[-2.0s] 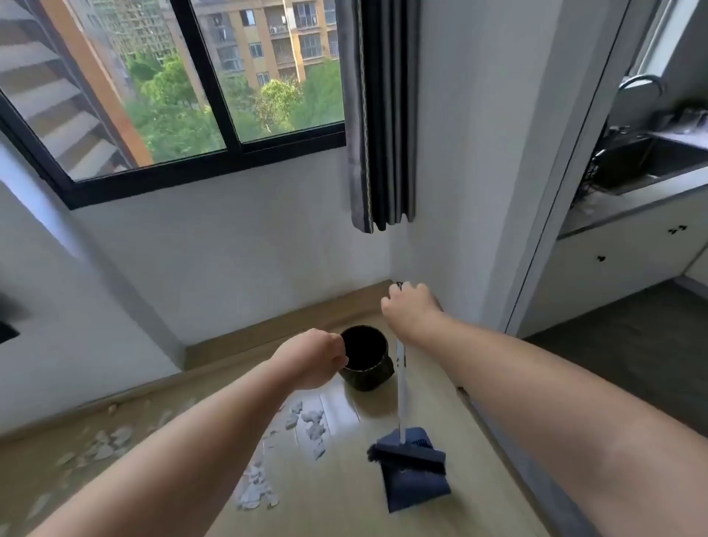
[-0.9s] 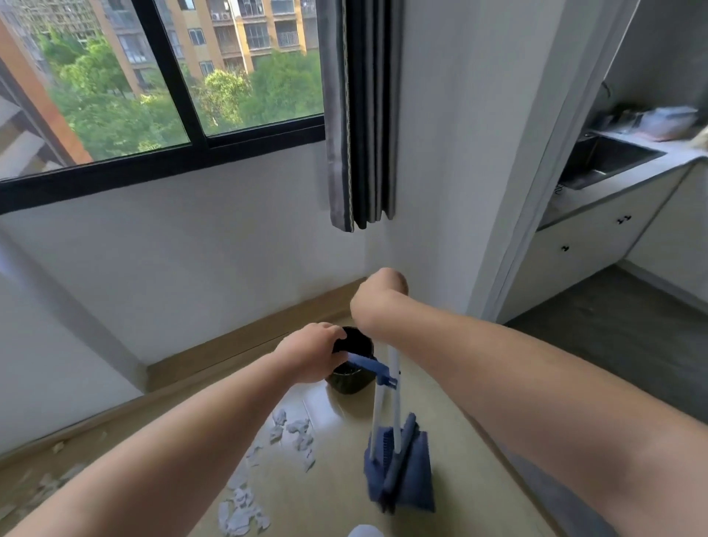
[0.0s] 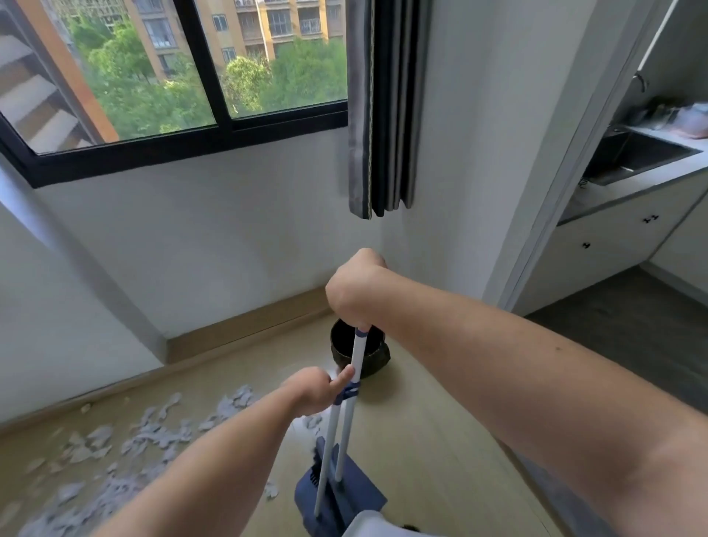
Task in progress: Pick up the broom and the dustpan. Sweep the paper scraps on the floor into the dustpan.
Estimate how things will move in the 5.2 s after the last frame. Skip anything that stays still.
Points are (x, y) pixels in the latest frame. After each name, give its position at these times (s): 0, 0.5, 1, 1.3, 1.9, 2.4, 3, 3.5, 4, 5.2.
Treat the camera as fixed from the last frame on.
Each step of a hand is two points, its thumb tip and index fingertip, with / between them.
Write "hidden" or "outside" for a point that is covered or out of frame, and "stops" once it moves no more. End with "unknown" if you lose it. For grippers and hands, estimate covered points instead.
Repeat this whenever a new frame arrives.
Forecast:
blue broom with white handle: (348, 415) (304, 417) (271, 411) (265, 352) (271, 297) (276, 326) (235, 416) (217, 397) (245, 353) (217, 522)
blue long-handled dustpan: (335, 496) (307, 519) (253, 521) (251, 497) (251, 435) (240, 432) (206, 498) outside (195, 523) outside
small pile of white paper scraps: (309, 423) (309, 423) (309, 423) (309, 423) (309, 423) (309, 423) (259, 456) (262, 464) (262, 464) (232, 516)
left hand: (357, 370)/(326, 410) (278, 403)/(252, 444) (223, 413)/(201, 450) (213, 374)/(193, 404) (208, 325)/(193, 349) (201, 331)/(176, 354) (142, 390)/(106, 428) (120, 422)/(80, 465) (160, 398)/(127, 435) outside
right hand: (363, 323)/(360, 310) (307, 318)/(307, 321) (307, 366)/(313, 375) (284, 346)/(281, 351) (284, 319)/(285, 323) (285, 352)/(288, 355) (261, 421)/(250, 402) (237, 412)/(246, 402) (253, 380)/(257, 383) outside

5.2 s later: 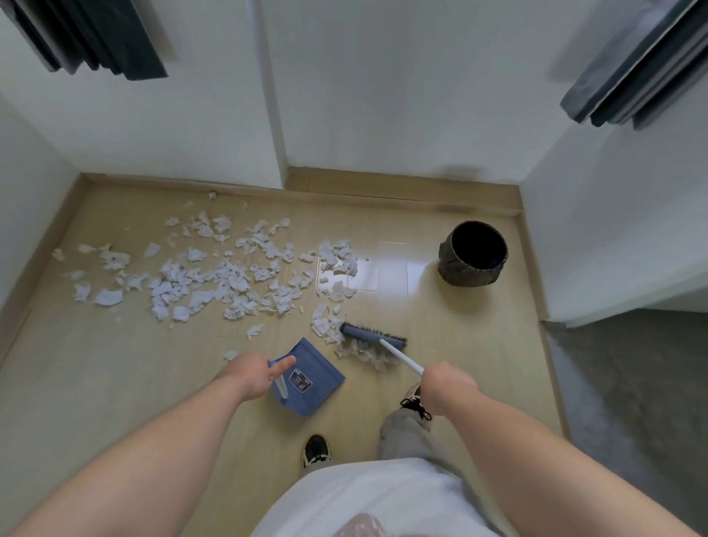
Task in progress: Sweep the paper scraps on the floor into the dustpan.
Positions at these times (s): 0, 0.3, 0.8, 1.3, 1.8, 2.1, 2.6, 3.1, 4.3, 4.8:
blue broom with white handle: (389, 348) (378, 321) (369, 323) (398, 324) (411, 376) (374, 382) (349, 377) (349, 344) (331, 357) (404, 303)
blue long-handled dustpan: (304, 379) (292, 389) (303, 370) (310, 371) (303, 372) (301, 373) (297, 381) (266, 393) (264, 381) (314, 309)
small pile of white paper scraps: (350, 341) (347, 343) (362, 345) (357, 354) (357, 354) (344, 355) (302, 375) (274, 389) (275, 365) (314, 289)
left hand: (293, 356)/(258, 380) (283, 385)/(245, 394) (268, 373)/(248, 379) (266, 369)/(250, 372) (264, 364)/(247, 363) (262, 364)/(248, 364) (259, 367)/(242, 371) (224, 398)/(212, 408) (231, 392)/(212, 412) (277, 314)/(259, 330)
right hand: (434, 388)/(431, 381) (429, 364)/(424, 362) (421, 349)/(415, 352) (466, 372)/(458, 370) (429, 424)/(426, 425) (406, 438)/(402, 442) (399, 423)/(398, 425) (367, 383)/(373, 376) (364, 407)/(363, 407) (418, 407)/(413, 401)

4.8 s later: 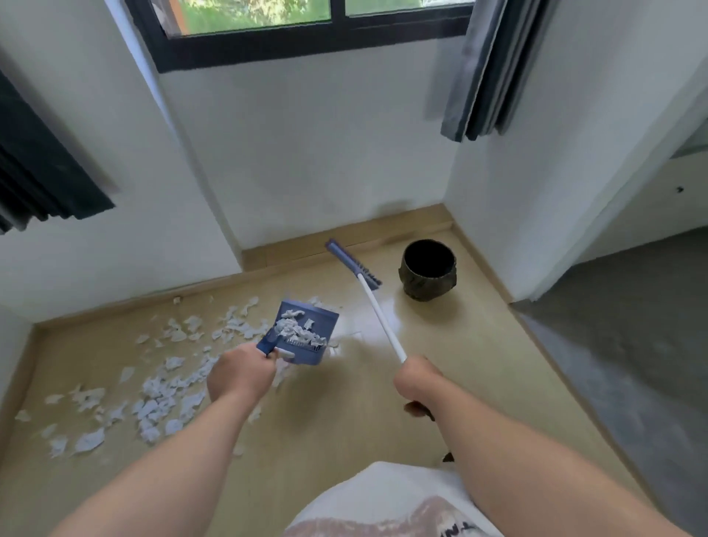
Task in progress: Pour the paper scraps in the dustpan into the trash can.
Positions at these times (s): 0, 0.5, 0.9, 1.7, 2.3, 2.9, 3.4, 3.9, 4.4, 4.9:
blue broom with white handle: (373, 301) (456, 248) (506, 203) (494, 187) (499, 185) (512, 177) (520, 180) stops
blue long-handled dustpan: (302, 332) (390, 254) (460, 214) (446, 180) (451, 179) (466, 182) stops
small pile of white paper scraps: (299, 331) (375, 261) (438, 227) (438, 197) (443, 195) (457, 197) (466, 197) (469, 197) (466, 189) (464, 191)
left hand: (272, 347)/(261, 366) (354, 253)/(337, 267) (424, 211)/(403, 215) (425, 178)/(413, 179) (436, 179)/(426, 176) (449, 177)/(439, 173) (453, 179)/(449, 177) (456, 178)/(449, 176) (454, 174)/(450, 174) (453, 173)/(449, 173)
right hand: (415, 379)/(410, 379) (487, 324)/(482, 327) (537, 271)/(537, 276) (500, 240)/(496, 247) (514, 234)/(511, 243) (521, 222)/(519, 222) (530, 220)/(522, 224) stops

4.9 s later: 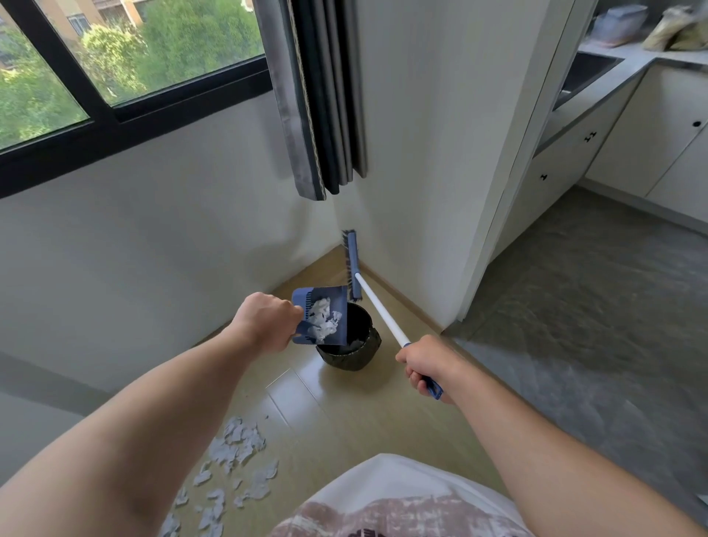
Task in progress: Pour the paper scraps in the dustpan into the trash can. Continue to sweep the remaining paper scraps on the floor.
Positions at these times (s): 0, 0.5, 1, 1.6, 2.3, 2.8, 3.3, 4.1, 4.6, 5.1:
blue broom with white handle: (376, 303) (378, 305) (378, 305) (379, 304) (376, 303) (363, 301) (296, 323) (240, 421) (192, 422) (164, 411)
blue long-handled dustpan: (320, 316) (325, 317) (324, 309) (321, 303) (325, 302) (307, 303) (260, 379) (236, 518) outside outside
small pile of white paper scraps: (323, 319) (334, 325) (338, 322) (351, 342) stops
small pile of white paper scraps: (240, 450) (240, 450) (240, 450) (240, 450) (240, 450) (240, 450) (240, 450) (240, 450) (240, 450) (156, 450)
left hand: (292, 319)/(290, 316) (294, 321)/(291, 319) (290, 321)/(292, 319) (293, 313)/(295, 310) (287, 309)/(295, 305) (284, 307)/(276, 303) (215, 365)/(197, 365) (192, 518)/(168, 532) outside outside
right hand: (405, 361)/(399, 364) (408, 363)/(401, 365) (408, 364)/(399, 367) (406, 361)/(399, 365) (404, 360)/(398, 363) (391, 355)/(386, 358) (334, 374)/(336, 373) (285, 457)/(279, 455) (225, 438)/(222, 446) (211, 407)/(213, 408)

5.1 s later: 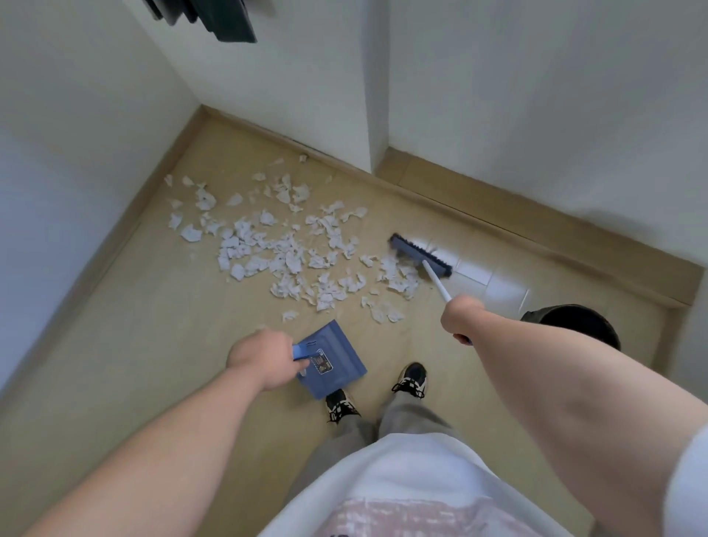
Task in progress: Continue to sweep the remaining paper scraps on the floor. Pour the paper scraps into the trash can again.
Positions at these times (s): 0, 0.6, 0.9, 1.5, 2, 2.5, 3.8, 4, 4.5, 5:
blue broom with white handle: (430, 271) (403, 339) (364, 384) (382, 422) (349, 448) (316, 451) (341, 435) (354, 437) (453, 470) outside
blue long-handled dustpan: (329, 360) (312, 376) (283, 396) (274, 413) (286, 405) (283, 412) (277, 428) (285, 429) (344, 438) (548, 531)
small pile of white paper scraps: (394, 281) (379, 330) (356, 367) (322, 400) (315, 397) (294, 394) (293, 404) (304, 397) (368, 372) (530, 420)
left hand: (307, 355)/(281, 361) (279, 380)/(255, 385) (247, 396)/(226, 398) (236, 408)/(212, 412) (245, 398)/(242, 387) (246, 398)/(234, 396) (249, 411)/(234, 414) (252, 414)/(233, 414) (304, 409)/(275, 400) (493, 479)/(455, 439)
right hand: (458, 324)/(456, 321) (462, 397)/(458, 392) (421, 457)/(418, 447) (408, 504)/(407, 506) (367, 517)/(362, 523) (367, 535)/outside (362, 515)/(357, 514) (365, 520)/(358, 523) outside outside

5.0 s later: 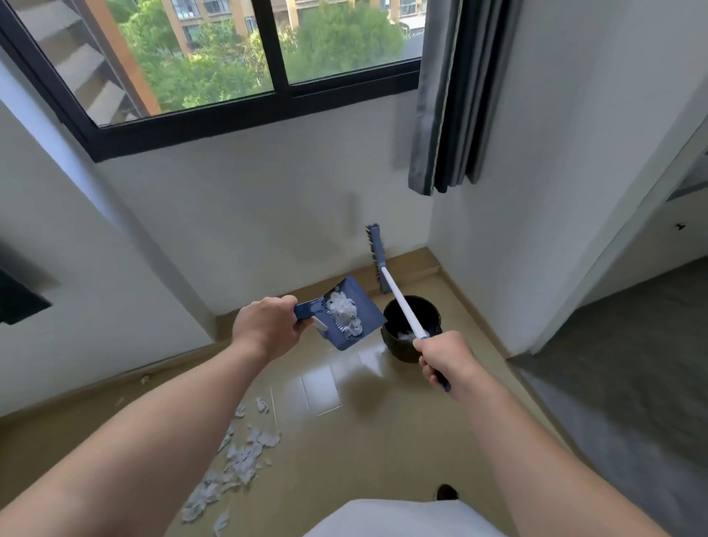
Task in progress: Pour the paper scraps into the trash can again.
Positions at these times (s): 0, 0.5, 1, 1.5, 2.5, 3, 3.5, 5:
blue broom with white handle: (395, 290) (463, 275) (464, 273) (469, 275) (480, 275) (480, 276) (476, 275) (471, 274)
blue long-handled dustpan: (347, 313) (419, 288) (421, 282) (428, 280) (433, 276) (429, 277) (427, 273) (425, 266)
small pile of white paper scraps: (344, 312) (404, 294) (409, 290) (423, 290) stops
left hand: (311, 314)/(287, 316) (388, 277)/(369, 276) (403, 277)/(385, 269) (408, 280)/(396, 270) (414, 277)/(405, 269) (411, 276)/(400, 268) (409, 273)/(398, 267) (408, 269)/(399, 264)
right hand: (418, 348)/(417, 353) (485, 322)/(484, 331) (489, 320)/(487, 327) (489, 321)/(486, 331) (502, 321)/(498, 329) (501, 320)/(498, 330) (497, 318)/(494, 327) (491, 317)/(489, 324)

